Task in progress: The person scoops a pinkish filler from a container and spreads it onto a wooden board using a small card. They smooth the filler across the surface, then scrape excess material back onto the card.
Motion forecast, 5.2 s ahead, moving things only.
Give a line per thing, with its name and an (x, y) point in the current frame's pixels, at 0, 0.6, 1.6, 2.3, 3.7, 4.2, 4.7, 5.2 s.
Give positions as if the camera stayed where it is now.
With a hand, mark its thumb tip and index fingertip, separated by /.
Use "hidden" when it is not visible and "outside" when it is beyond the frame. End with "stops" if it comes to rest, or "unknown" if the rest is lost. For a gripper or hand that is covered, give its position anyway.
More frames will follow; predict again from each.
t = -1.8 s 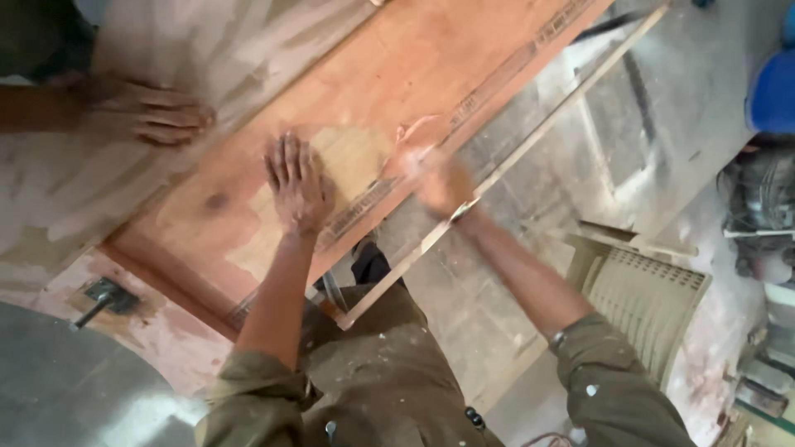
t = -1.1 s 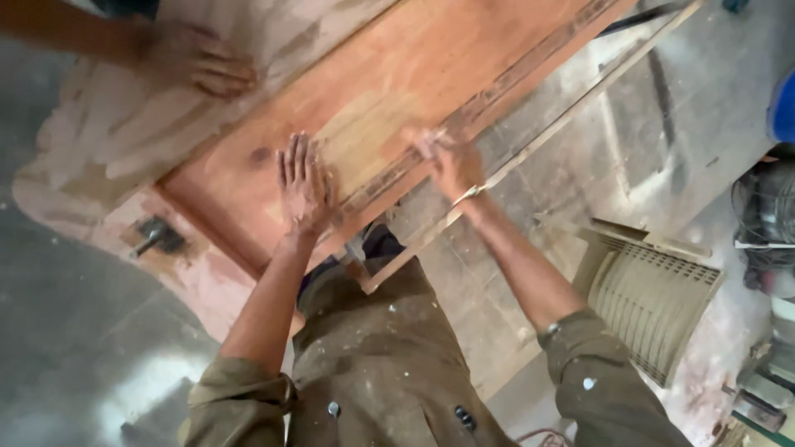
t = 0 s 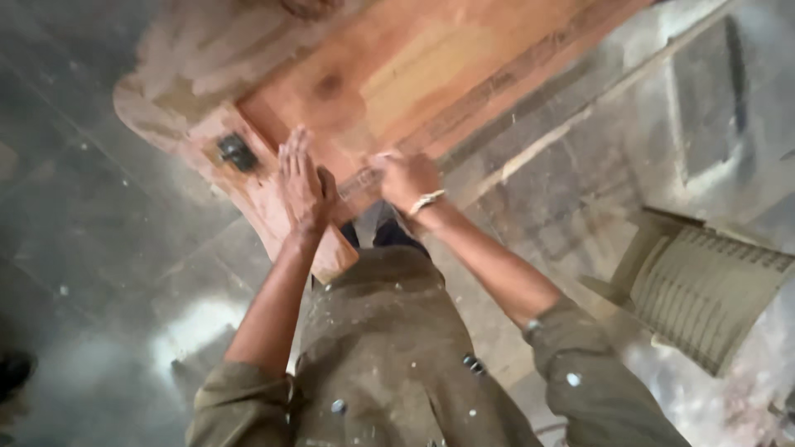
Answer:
small filler-coated scraper card: (379, 165) (401, 143) (354, 160) (391, 131) (478, 51) (531, 34) (393, 149) (390, 104)
left hand: (319, 164)/(310, 129) (326, 169)/(320, 137) (329, 171)/(319, 136) (332, 169)/(323, 134) (341, 165)/(337, 125) (340, 165)/(335, 126) (331, 158)/(321, 120) (336, 162)/(328, 128)
right hand: (388, 159)/(380, 149) (407, 153)/(406, 147) (373, 163)/(363, 150) (401, 143)/(391, 131) (467, 70)/(458, 55) (526, 39)/(530, 42) (399, 147)/(392, 140) (408, 98)/(397, 87)

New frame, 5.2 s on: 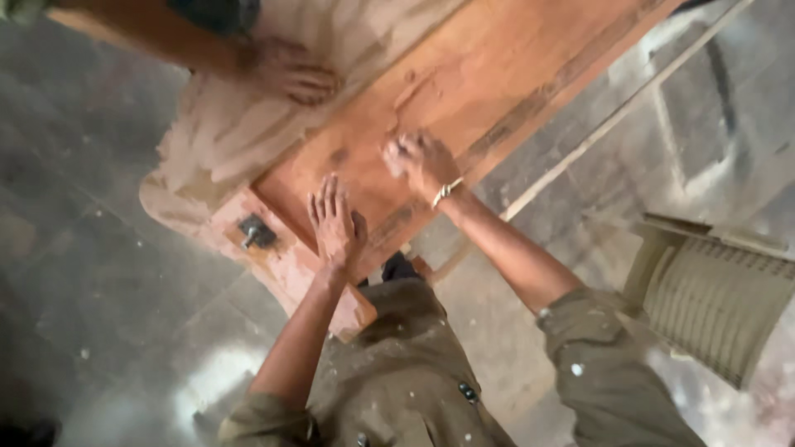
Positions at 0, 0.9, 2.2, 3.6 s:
small filler-coated scraper card: (396, 158) (445, 54) hidden (293, 289)
left hand: (353, 213)/(343, 184) (341, 187)/(321, 158) (368, 145)/(333, 123) (285, 309)/(272, 294)
right hand: (411, 151)/(401, 142) (440, 63)/(448, 65) outside (250, 289)/(220, 313)

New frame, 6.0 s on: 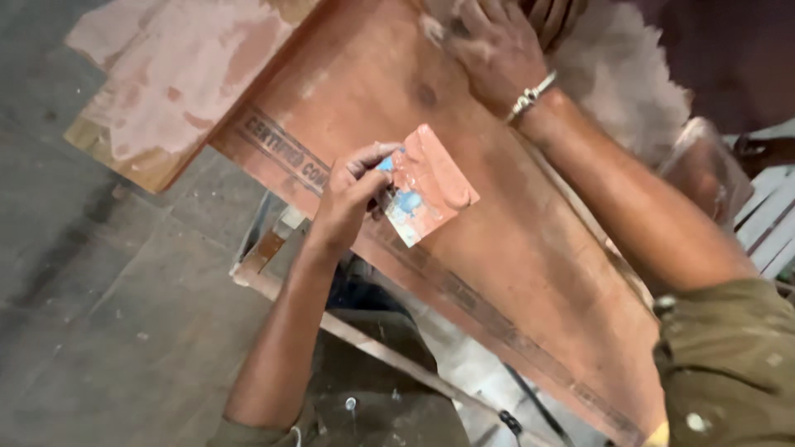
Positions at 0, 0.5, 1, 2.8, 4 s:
small filler-coated scraper card: (424, 185) (439, 194) (439, 190) (441, 170) (430, 153)
left hand: (387, 176)/(409, 157) (400, 184)/(422, 165) (401, 178)/(425, 160) (407, 151)/(433, 133) (393, 136)/(417, 117)

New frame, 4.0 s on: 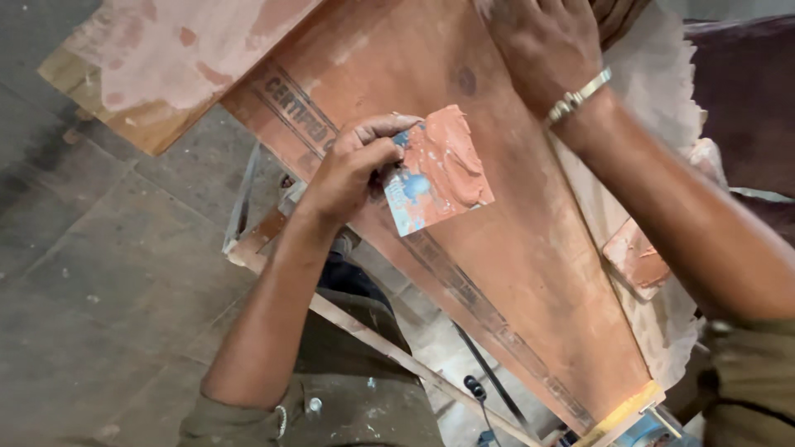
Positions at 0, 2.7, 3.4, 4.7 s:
small filler-coated scraper card: (436, 171) (412, 189) (403, 189) (448, 195)
left hand: (397, 150)/(424, 131) (374, 164)/(400, 146) (366, 162)/(395, 144) (418, 165)/(438, 155)

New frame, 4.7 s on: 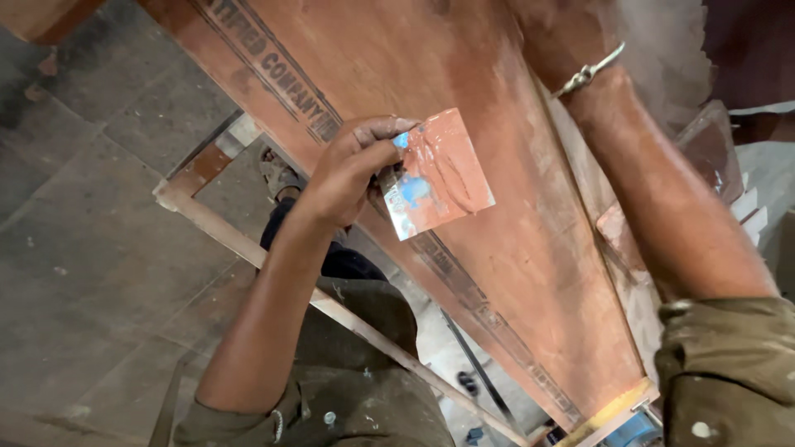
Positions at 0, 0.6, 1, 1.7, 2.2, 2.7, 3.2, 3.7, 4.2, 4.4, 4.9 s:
small filler-coated scraper card: (436, 175) (428, 170) (438, 181) (439, 214) (475, 271) (472, 281) (490, 256) (496, 267) (498, 267) (492, 261) (471, 293)
left hand: (403, 145)/(424, 133) (391, 143)/(416, 134) (401, 150)/(427, 143) (414, 182)/(434, 170) (466, 241)/(487, 240) (475, 252)/(486, 251) (486, 229)/(499, 229) (496, 237)/(507, 242) (503, 237)/(511, 246) (494, 233)/(505, 241) (478, 269)/(490, 275)
right hand: (529, 18)/(521, 9) (541, 39)/(522, 30) (541, 49)/(523, 30) (542, 173)/(509, 133) (510, 316)/(530, 279) (521, 329)/(523, 303) (557, 281)/(568, 267) (536, 267)/(549, 258) (531, 268)/(536, 270) (516, 251)/(544, 238) (521, 348)/(535, 329)

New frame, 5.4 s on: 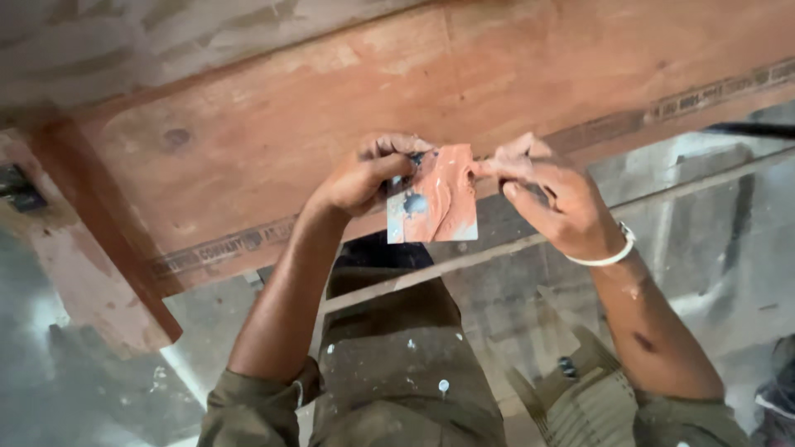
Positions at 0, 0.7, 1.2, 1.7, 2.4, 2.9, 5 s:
small filler-coated scraper card: (432, 195) (427, 197) (395, 144) (425, 155) (420, 197) (428, 207) (394, 165)
left hand: (409, 170)/(432, 159) (404, 168)/(424, 160) (359, 126)/(373, 112) (396, 131)/(412, 125) (402, 173)/(423, 161) (409, 178)/(428, 169) (359, 139)/(374, 134)
right hand: (511, 194)/(486, 174) (492, 185)/(464, 164) (528, 63)/(522, 35) unknown

